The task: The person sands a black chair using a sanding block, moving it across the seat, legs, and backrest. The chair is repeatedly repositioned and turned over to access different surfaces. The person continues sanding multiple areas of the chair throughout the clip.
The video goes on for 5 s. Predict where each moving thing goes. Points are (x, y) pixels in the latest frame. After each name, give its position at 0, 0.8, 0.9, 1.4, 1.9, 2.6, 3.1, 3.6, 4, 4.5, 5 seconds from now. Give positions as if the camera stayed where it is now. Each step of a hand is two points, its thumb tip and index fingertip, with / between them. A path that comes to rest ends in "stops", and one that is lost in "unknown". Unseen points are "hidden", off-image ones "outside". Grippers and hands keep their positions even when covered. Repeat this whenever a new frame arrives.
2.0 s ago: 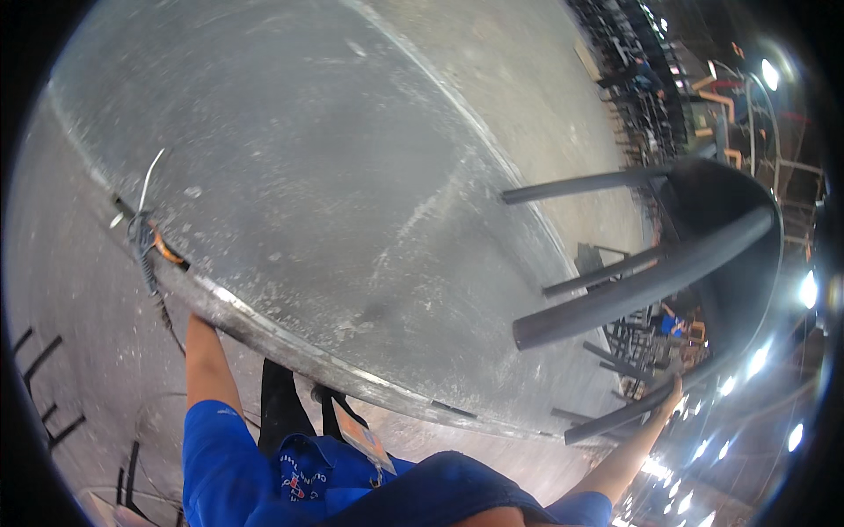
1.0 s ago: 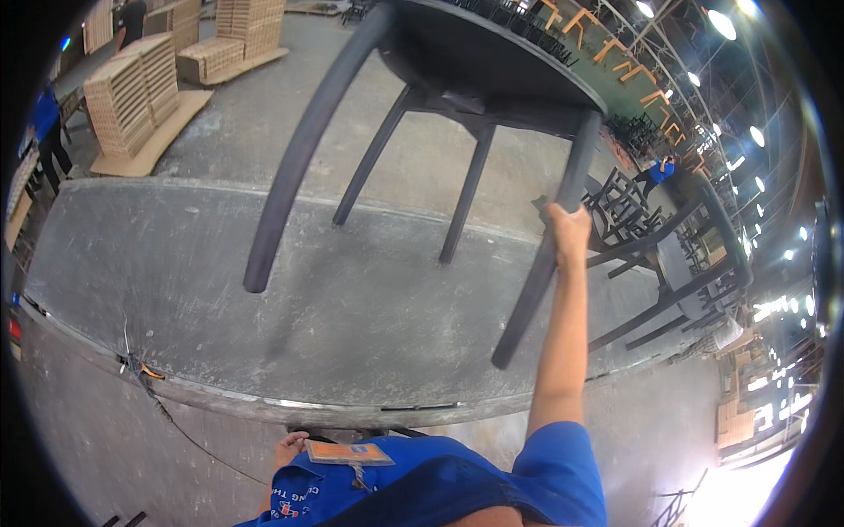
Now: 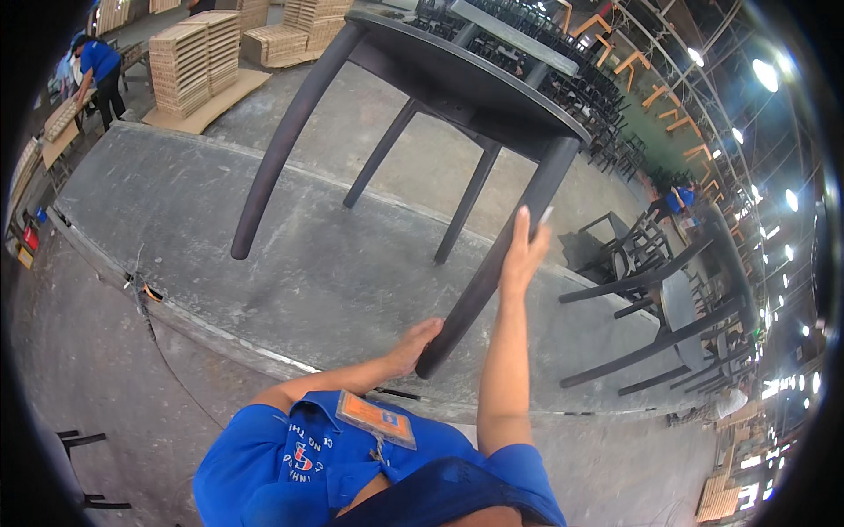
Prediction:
black wooden chair: (455, 99) (448, 82) (442, 81) (442, 127) (441, 186) (449, 196) (457, 195) (413, 136) (430, 120) (423, 102) (397, 117)
small pale sandpaper piece: (546, 216) (509, 223) (504, 232) (477, 267) (495, 225) (486, 230) (450, 259) (354, 280) (335, 286) (328, 317) (445, 230)
white chalk stick: hidden (241, 170) (244, 161) (270, 117) (275, 102) (283, 82) (248, 106) (281, 142) (324, 186) (253, 236) (216, 245)
left hand: (437, 320)/(452, 325) (269, 181)/(252, 165) (275, 176)/(258, 158) (303, 134)/(283, 116) (327, 96)/(300, 74) (315, 103)/(295, 84) (280, 125)/(260, 107) (231, 120)/(210, 116) (335, 192)/(322, 170) (306, 270)/(260, 223) (267, 272)/(231, 235)
right hand: (526, 208)/(526, 216) (510, 220)/(513, 232) (505, 229)/(509, 240) (481, 275)/(484, 279) (503, 225)/(502, 233) (489, 232)/(492, 236) (440, 278)/(451, 278) (311, 299)/(331, 285) (294, 307)/(319, 291) (314, 348)/(326, 327) (419, 235)/(429, 234)

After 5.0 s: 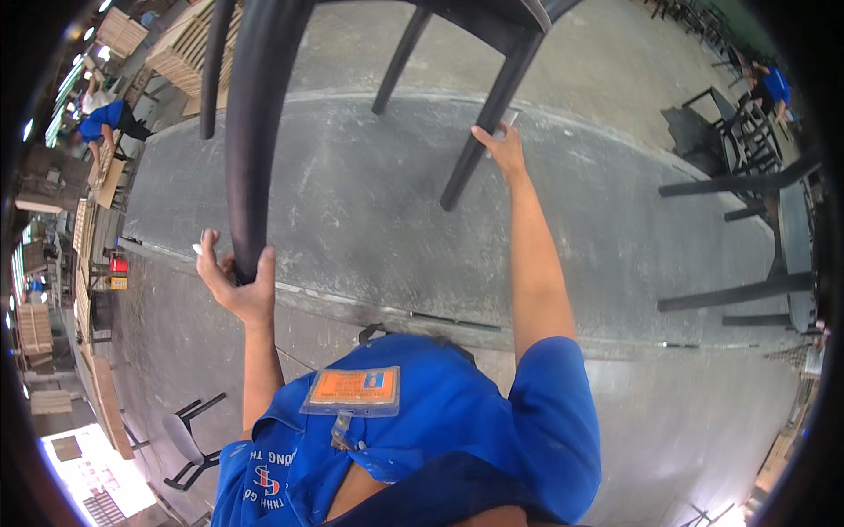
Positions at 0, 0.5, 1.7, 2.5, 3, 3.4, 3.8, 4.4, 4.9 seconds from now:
black wooden chair: (369, 7) (275, 65) (356, 87) (336, 70) (336, 63) (332, 77) (335, 83) (346, 97) (422, 71)
small pale sandpaper piece: (508, 120) (464, 145) (568, 185) (571, 173) (570, 190) (572, 178) (576, 165) (562, 167) (569, 175)
white chalk stick: (198, 249) (208, 287) (174, 198) hidden hidden hidden hidden hidden hidden
left hand: (265, 247)/(208, 233) (251, 292)/(217, 278) (205, 193)/(189, 182) (203, 155)/(184, 145) (206, 159)/(190, 148) (199, 157)/(181, 149) (203, 134)/(186, 128) (197, 148)/(182, 134) unknown
right hand: (473, 132)/(490, 127) (469, 159)/(475, 155) (534, 207)/(563, 194) (544, 224)/(566, 182) (542, 237)/(565, 197) (542, 212)/(571, 190) (561, 203)/(571, 177) (542, 207)/(570, 184) (554, 213)/(567, 191)

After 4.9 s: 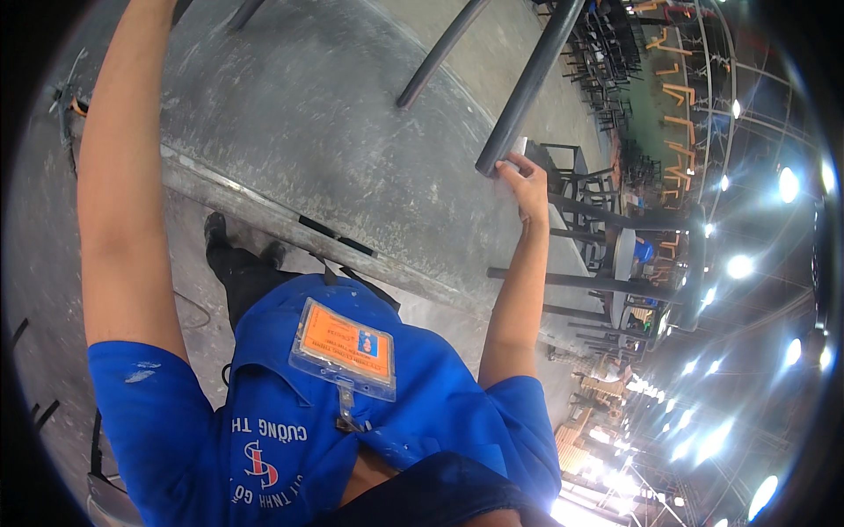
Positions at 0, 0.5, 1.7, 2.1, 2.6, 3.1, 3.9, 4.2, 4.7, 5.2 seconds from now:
black wooden chair: (471, 13) outside outside outside outside outside outside outside outside outside
small pale sandpaper piece: (518, 148) (518, 142) (468, 95) (462, 93) (462, 88) (462, 88) (473, 95) (467, 101) (471, 91) (472, 89)
right hand: (497, 167)/(503, 157) (500, 148)/(504, 152) (478, 100)/(474, 102) (465, 104)/(462, 102) (466, 99)/(464, 97) (465, 103)/(464, 99) (476, 106)/(480, 103) (470, 118)/(474, 115) (476, 105)/(478, 102) (477, 100)/(479, 98)

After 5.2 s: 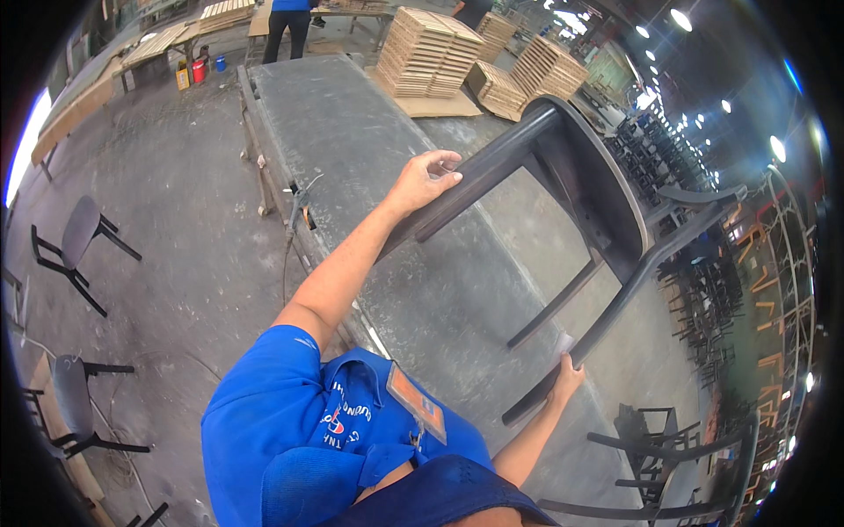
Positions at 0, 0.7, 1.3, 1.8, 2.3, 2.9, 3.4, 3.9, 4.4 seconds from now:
black wooden chair: (587, 198) (580, 201) (581, 202) (576, 195) (577, 197) (569, 188) (579, 193) (575, 191) (572, 201)
small pale sandpaper piece: (564, 345) (557, 352) (555, 351) (555, 349) (556, 347) (556, 342) (555, 338) (551, 340) (518, 350)
white chalk stick: (442, 165) (431, 164) (421, 164) (439, 182) (445, 184) (385, 180) hidden hidden hidden
left hand: (454, 177)/(455, 159) (445, 195)/(451, 163) (425, 172)/(431, 151) (436, 191)/(438, 181) (438, 192)/(440, 183) (392, 181)/(392, 171) (420, 198)/(403, 165) (403, 202)/(387, 172) (376, 156)/(359, 134)
right hand: (565, 354)/(569, 353) (555, 363)/(559, 365) (555, 362)/(558, 361) (553, 360)/(557, 358) (553, 358)/(556, 359) (554, 352)/(557, 352) (554, 349)/(556, 349) (548, 352)/(553, 352) (514, 363)/(520, 364)

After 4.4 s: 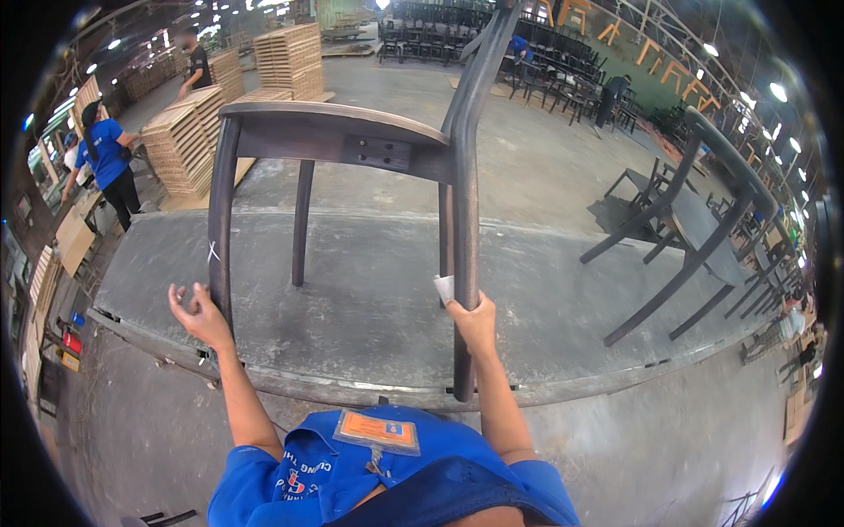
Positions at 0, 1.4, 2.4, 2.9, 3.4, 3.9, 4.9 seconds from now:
black wooden chair: (350, 145) (311, 195) (439, 157) (459, 158) (471, 156) (458, 162) (460, 142)
small pale sandpaper piece: (444, 287) (460, 266) (544, 280) (541, 284) (535, 278) (528, 281) (563, 154)
white chalk stick: hidden hidden (366, 352) (339, 218) (338, 191) (337, 165) hidden
left hand: (198, 286)/(175, 286) (404, 408)/(362, 393) (388, 362)/(370, 340) (397, 247)/(346, 216) (400, 110)/(348, 78) (367, 166)/(329, 153) (370, 180)/(328, 157)
right hand: (452, 300)/(460, 293) (430, 298)/(449, 273) (549, 298)/(554, 290) (545, 301)/(552, 296) (542, 294)/(549, 289) (538, 299)/(543, 287) (533, 175)/(546, 160)

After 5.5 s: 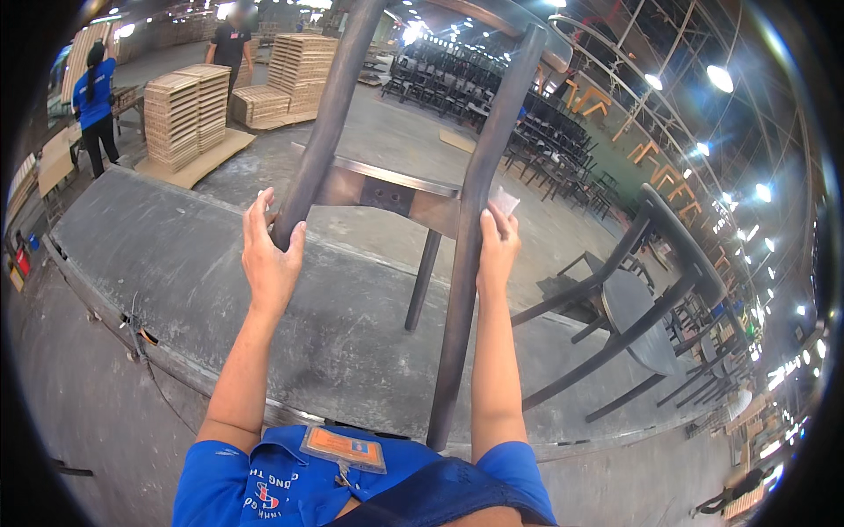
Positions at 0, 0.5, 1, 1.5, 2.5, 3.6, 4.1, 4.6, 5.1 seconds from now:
black wooden chair: (386, 194) (382, 176) (378, 165) (375, 192) (379, 198) (381, 219) (335, 223) (325, 200) (364, 191)
small pale sandpaper piece: (504, 202) (456, 301) (451, 316) (446, 325) (395, 399) hidden (378, 379) (395, 315) (477, 321)
white chalk stick: hidden hidden hidden hidden (172, 346) (355, 367) (289, 378) (225, 385) (215, 313)
left hand: (300, 226)/(269, 189) (310, 202)/(286, 165) (300, 226)/(278, 194) (275, 272)/(253, 236) (188, 344)/(166, 332) (386, 396)/(346, 352) (300, 429)/(239, 389) (285, 425)/(226, 383) (252, 350)/(214, 300)
right hand: (481, 216)/(490, 207) (451, 312)/(465, 312) (455, 326)/(464, 327) (453, 335)/(458, 335) (401, 410)/(403, 406) (338, 453)/(342, 442) (359, 411)/(371, 386) (397, 317)/(402, 308) (478, 334)/(484, 328)

